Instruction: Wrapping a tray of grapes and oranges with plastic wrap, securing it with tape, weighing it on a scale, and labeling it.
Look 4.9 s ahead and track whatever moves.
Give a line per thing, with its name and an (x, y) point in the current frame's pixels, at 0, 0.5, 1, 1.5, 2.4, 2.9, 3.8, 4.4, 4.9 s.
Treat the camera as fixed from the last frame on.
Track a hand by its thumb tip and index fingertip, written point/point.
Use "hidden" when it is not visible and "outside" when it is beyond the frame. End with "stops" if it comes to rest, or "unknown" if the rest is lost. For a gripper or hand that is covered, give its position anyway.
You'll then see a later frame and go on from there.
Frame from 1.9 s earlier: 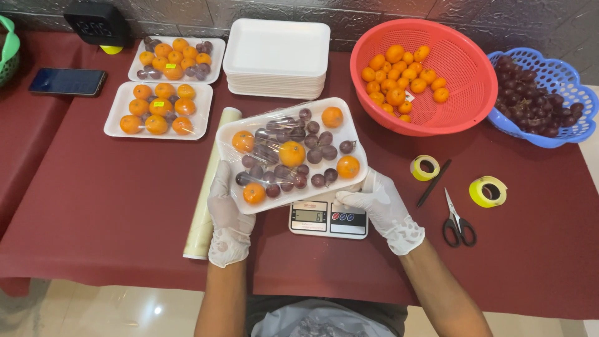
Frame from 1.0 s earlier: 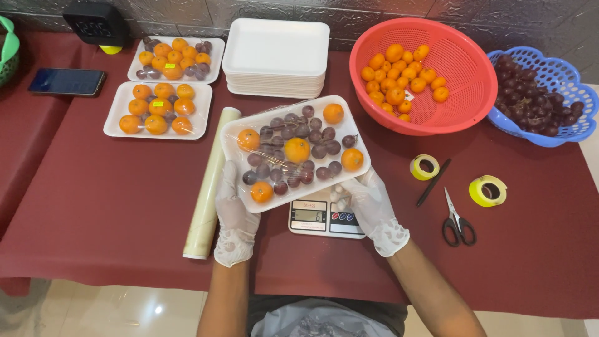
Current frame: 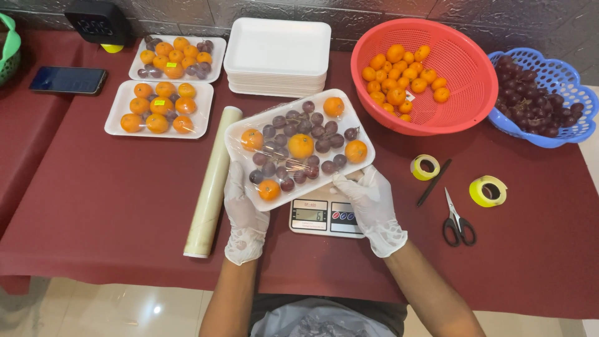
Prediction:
plastic-wrapped tray of grapes and oranges: (299, 149) (299, 148) (297, 148) (302, 149) (305, 151) (311, 149) (310, 151) (303, 158) (304, 160)
left hand: (237, 159)/(246, 150) (235, 161)/(246, 150) (235, 160)/(245, 154) (241, 162)/(251, 154) (244, 164)/(250, 151) (247, 160)/(268, 151) (246, 163)/(261, 153) (239, 166)/(252, 158) (240, 169)/(253, 160)
right hand: (334, 177)/(345, 156) (333, 178)/(340, 163) (336, 187)/(343, 173) (328, 173)/(339, 160) (327, 173)/(334, 155) (330, 174)/(334, 160) (332, 176)/(336, 166) (380, 167)/(362, 153) (368, 139)/(369, 151)

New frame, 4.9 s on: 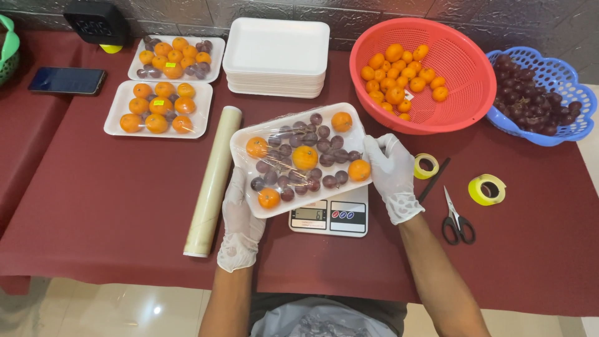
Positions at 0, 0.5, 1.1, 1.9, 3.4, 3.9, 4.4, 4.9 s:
right hand: (367, 138)/(368, 149) (377, 134)/(372, 148) (370, 133)/(364, 145) (357, 137)/(356, 148) (363, 130)/(366, 148) (359, 130)/(358, 140) stops

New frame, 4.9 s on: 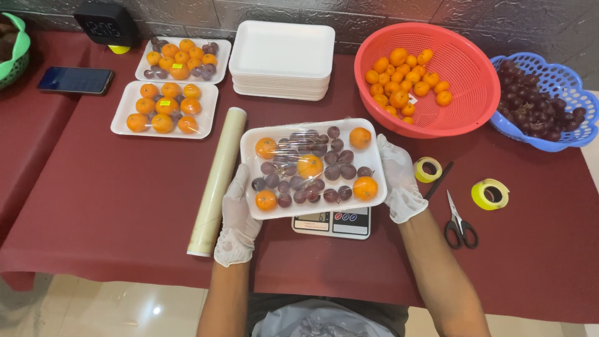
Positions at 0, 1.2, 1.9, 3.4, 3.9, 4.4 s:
plastic-wrapped tray of grapes and oranges: (313, 168) (317, 184) stops
left hand: (247, 163)/(261, 158) (258, 170)/(270, 164) (257, 172)/(268, 165) (252, 172)/(262, 163) (255, 169)/(267, 163) (248, 165)/(266, 162)
right hand: (363, 139)/(365, 143) (367, 138)/(363, 140) (372, 137)/(376, 148) (381, 122)/(375, 134) (392, 118)/(384, 138) (387, 122)/(379, 139)

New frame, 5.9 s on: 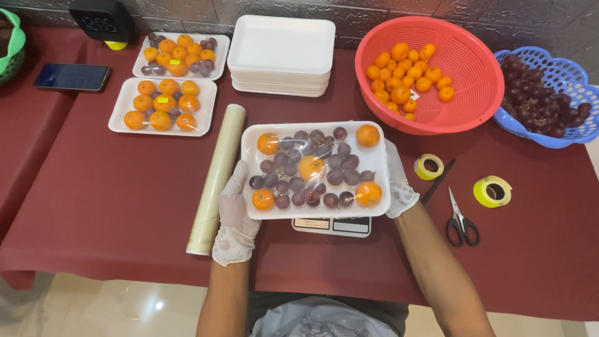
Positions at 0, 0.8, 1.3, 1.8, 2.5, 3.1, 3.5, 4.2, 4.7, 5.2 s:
plastic-wrapped tray of grapes and oranges: (315, 169) (316, 171) (321, 169) (323, 169) (316, 161) (315, 162) (315, 160) (318, 161) (332, 159) (330, 156)
left hand: (242, 160)/(260, 156) (245, 161)/(265, 157) (248, 161)/(266, 158) (251, 160)/(268, 157) (241, 160)/(260, 153) (244, 160)/(262, 152) (245, 156)/(264, 148) (244, 156)/(264, 149) (267, 150)/(283, 147) (264, 149)/(279, 147)
right hand: (382, 155)/(372, 160) (399, 173)/(387, 175) (405, 178)/(391, 178) (396, 144)/(380, 143) (402, 141)/(375, 139) (394, 147)/(381, 155) (386, 148)/(379, 156) (382, 144)/(381, 144) (401, 155)/(389, 150) (371, 199)/(377, 140)

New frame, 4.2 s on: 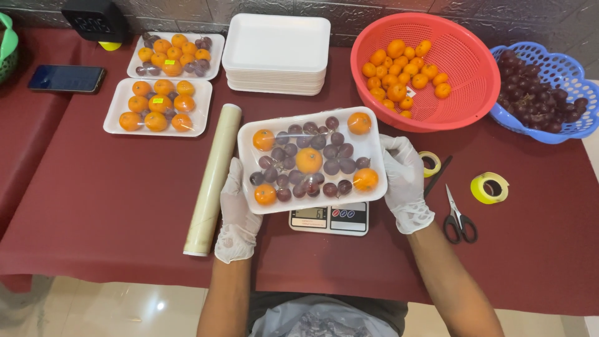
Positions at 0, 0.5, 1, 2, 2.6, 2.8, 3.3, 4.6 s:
plastic-wrapped tray of grapes and oranges: (312, 160) (326, 158) (324, 155) (324, 154) (329, 149) (328, 154) stops
left hand: (237, 156)/(258, 150) (260, 150)/(277, 147) (258, 149)/(273, 147) (260, 149)/(273, 148) (271, 134)/(287, 137) (271, 135)/(285, 139) (273, 134)/(289, 144) (264, 176)/(253, 156)
right hand: (375, 142)/(375, 143) (395, 154)/(383, 148) (365, 198)/(370, 139) (366, 177)/(379, 149) (375, 172)/(383, 154) (374, 179)/(382, 160) (373, 182)/(383, 164) (408, 193)/(410, 167)

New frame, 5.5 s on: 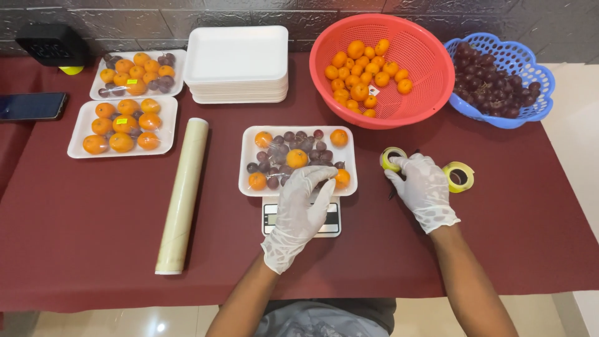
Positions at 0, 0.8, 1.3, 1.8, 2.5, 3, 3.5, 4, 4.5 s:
small roll of yellow labels: (393, 159) (389, 154) (335, 189) (311, 191) (297, 183) (300, 180) (293, 182) (284, 179) (289, 179)
black pen: (387, 168) (387, 168) (387, 168) (387, 168) (387, 168) (387, 168) (364, 161) (347, 178) (327, 182)
left hand: (333, 180)/(334, 170) (317, 178)/(321, 167) (328, 200)/(323, 162) (329, 205)/(313, 164) (310, 194)/(294, 157) (315, 195)/(299, 159) (307, 195)/(290, 160) (299, 189)/(281, 157) (307, 192)/(286, 157)
right hand: (388, 175)/(393, 163) (390, 170)/(395, 162) (339, 200)/(344, 195) (331, 200)/(334, 188) (400, 184)/(410, 185) (389, 182)/(406, 196) (389, 174)/(390, 187) (353, 181)/(359, 174) (311, 179)/(314, 175)

